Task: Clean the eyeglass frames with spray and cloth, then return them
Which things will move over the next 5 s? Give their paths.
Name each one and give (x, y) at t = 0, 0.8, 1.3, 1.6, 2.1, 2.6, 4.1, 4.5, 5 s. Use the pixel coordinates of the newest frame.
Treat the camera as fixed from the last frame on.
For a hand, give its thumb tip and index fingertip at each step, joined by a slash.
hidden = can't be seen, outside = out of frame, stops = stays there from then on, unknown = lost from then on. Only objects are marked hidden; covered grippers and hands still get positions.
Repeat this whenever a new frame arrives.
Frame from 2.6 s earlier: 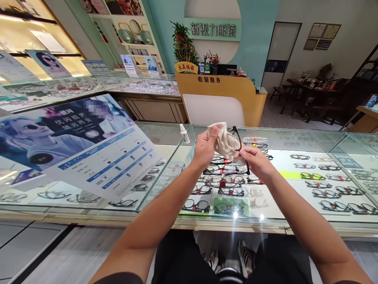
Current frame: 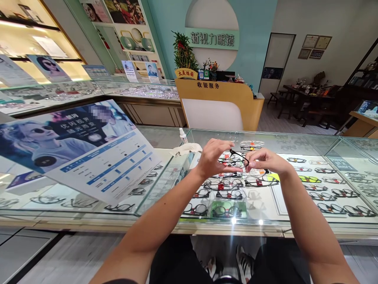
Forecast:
black-rimmed eyeglasses: (243, 160) (235, 115) (246, 87) (248, 88) (252, 86) (256, 89) (255, 93) stops
left hand: (243, 170)/(232, 150) (232, 123)/(204, 110) (240, 101)/(203, 80) (239, 102)/(205, 81) (241, 103)/(215, 82) (249, 109)/(217, 82) (251, 105)/(223, 80) (251, 105)/(222, 76) (250, 106)/(221, 74)
right hand: (248, 165)/(247, 172) (243, 132)/(263, 99) (256, 102)/(272, 75) (257, 100)/(271, 81) (262, 101)/(276, 80) (265, 102)/(275, 84) (262, 105)/(267, 90) stops

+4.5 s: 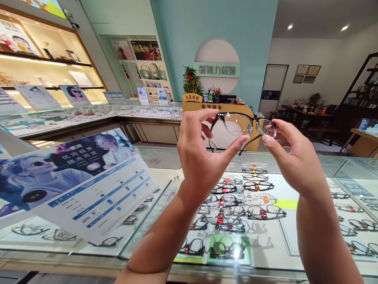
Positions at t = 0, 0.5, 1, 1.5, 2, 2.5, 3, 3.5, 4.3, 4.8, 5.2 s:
black-rimmed eyeglasses: (254, 125) (253, 125) (251, 121) (251, 121) (251, 121) (247, 122) (242, 120) (248, 126) stops
left hand: (250, 139)/(221, 114) (249, 138)/(220, 112) (243, 133)/(222, 107) (240, 131)/(219, 106) (239, 131)/(220, 109) (242, 132)/(225, 113) (236, 129)/(206, 104) (242, 136)/(208, 107) (243, 135)/(208, 105) (244, 139)/(211, 109) (249, 143)/(214, 110)
right hand: (261, 135)/(266, 121) (260, 135)/(266, 122) (259, 133)/(270, 120) (259, 132)/(272, 119) (260, 131)/(275, 118) (255, 135)/(279, 103) (276, 127)/(277, 107) (293, 119)/(278, 111) (293, 119)/(277, 110) (295, 116)/(283, 115) (293, 116)/(283, 113)

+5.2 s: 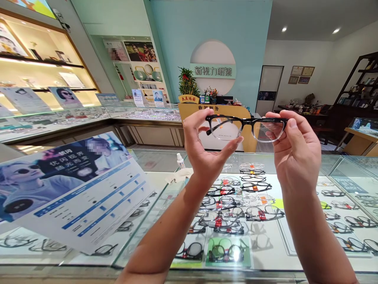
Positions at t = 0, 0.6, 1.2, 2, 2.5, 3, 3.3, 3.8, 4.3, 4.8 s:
black-rimmed eyeglasses: (247, 128) (245, 125) (242, 125) (243, 130) (242, 131) (253, 146) (234, 149) (237, 138) (247, 139) (241, 143)
left hand: (245, 144)/(210, 112) (239, 148)/(208, 111) (234, 142)/(207, 111) (245, 143)/(216, 116) (248, 143)/(219, 118) (229, 130)/(240, 132) (229, 126)/(243, 139) (231, 123)/(246, 141) (240, 138)/(228, 133) (229, 142)/(220, 139)
right hand: (288, 117)/(279, 114) (283, 118)/(275, 117) (277, 117)/(269, 121) (245, 139)/(242, 131) (237, 140)/(235, 140) (236, 149)/(235, 125) (233, 151)/(229, 132) (239, 143)/(237, 134) (247, 141)/(248, 138) (246, 143)/(243, 138)

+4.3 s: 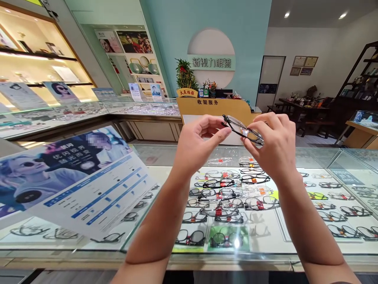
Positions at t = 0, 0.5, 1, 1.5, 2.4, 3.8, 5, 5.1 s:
black-rimmed eyeglasses: (243, 131) (238, 135) (254, 104) (247, 111) (223, 143) (218, 167) hidden hidden
clear-framed eyeglasses: (220, 161) (220, 161) (220, 161) (220, 161) (220, 161) (220, 161) (224, 139) (226, 140)
left hand: (237, 130)/(225, 126) (226, 135)/(218, 133) (217, 129)/(210, 127) (221, 129)/(212, 128) (210, 141)/(204, 145) (202, 164)/(201, 166) (216, 149)/(214, 153) (220, 152)/(218, 156)
right hand: (245, 134)/(246, 131) (245, 136)/(241, 131) (257, 121)/(256, 117) (253, 120)/(256, 127) (249, 136)/(254, 145) (243, 138)/(248, 148) (228, 144)/(233, 152) (227, 143)/(232, 151)

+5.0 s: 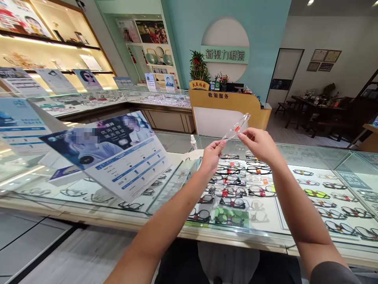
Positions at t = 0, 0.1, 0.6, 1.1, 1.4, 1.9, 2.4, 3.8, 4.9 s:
clear-framed eyeglasses: (235, 130) (237, 131) (252, 150) (243, 156) (242, 157) (240, 153) (244, 156) (248, 154) (254, 151)
left hand: (226, 139)/(224, 144) (230, 142)/(227, 146) (238, 156)/(233, 158) (237, 160)/(233, 163) (241, 165)/(236, 165) (238, 158)/(234, 160) (243, 164)/(239, 165) (233, 155)/(231, 157) (201, 148)/(198, 141)
right hand: (238, 136)/(241, 143) (237, 134)/(241, 142) (247, 155)/(254, 163) (240, 163)/(247, 171) (239, 164)/(246, 172) (255, 153)/(254, 157) (243, 161)/(248, 156) (237, 166)/(236, 159) (240, 163)/(239, 157)

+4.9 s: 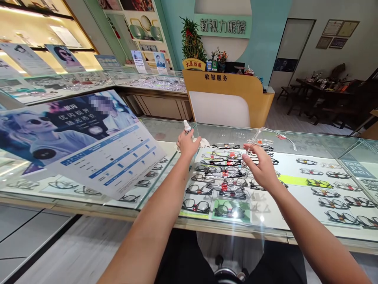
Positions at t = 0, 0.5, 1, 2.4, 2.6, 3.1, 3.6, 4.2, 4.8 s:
white cleaning cloth: (203, 144) (203, 144) (203, 144) (203, 144) (203, 144) (203, 144) (203, 144) (193, 149) (191, 148)
clear-framed eyeglasses: (260, 140) (257, 139) (250, 144) (256, 141) stops
small white spray bottle: (188, 130) (214, 128) (227, 142) hidden (184, 133) (186, 132) stops
left hand: (199, 136)/(194, 129) (221, 138)/(210, 128) (233, 140)/(232, 144) unknown
right hand: (242, 153)/(241, 147) (246, 151)/(241, 150) (243, 157)/(236, 157) (249, 152)/(240, 149) stops

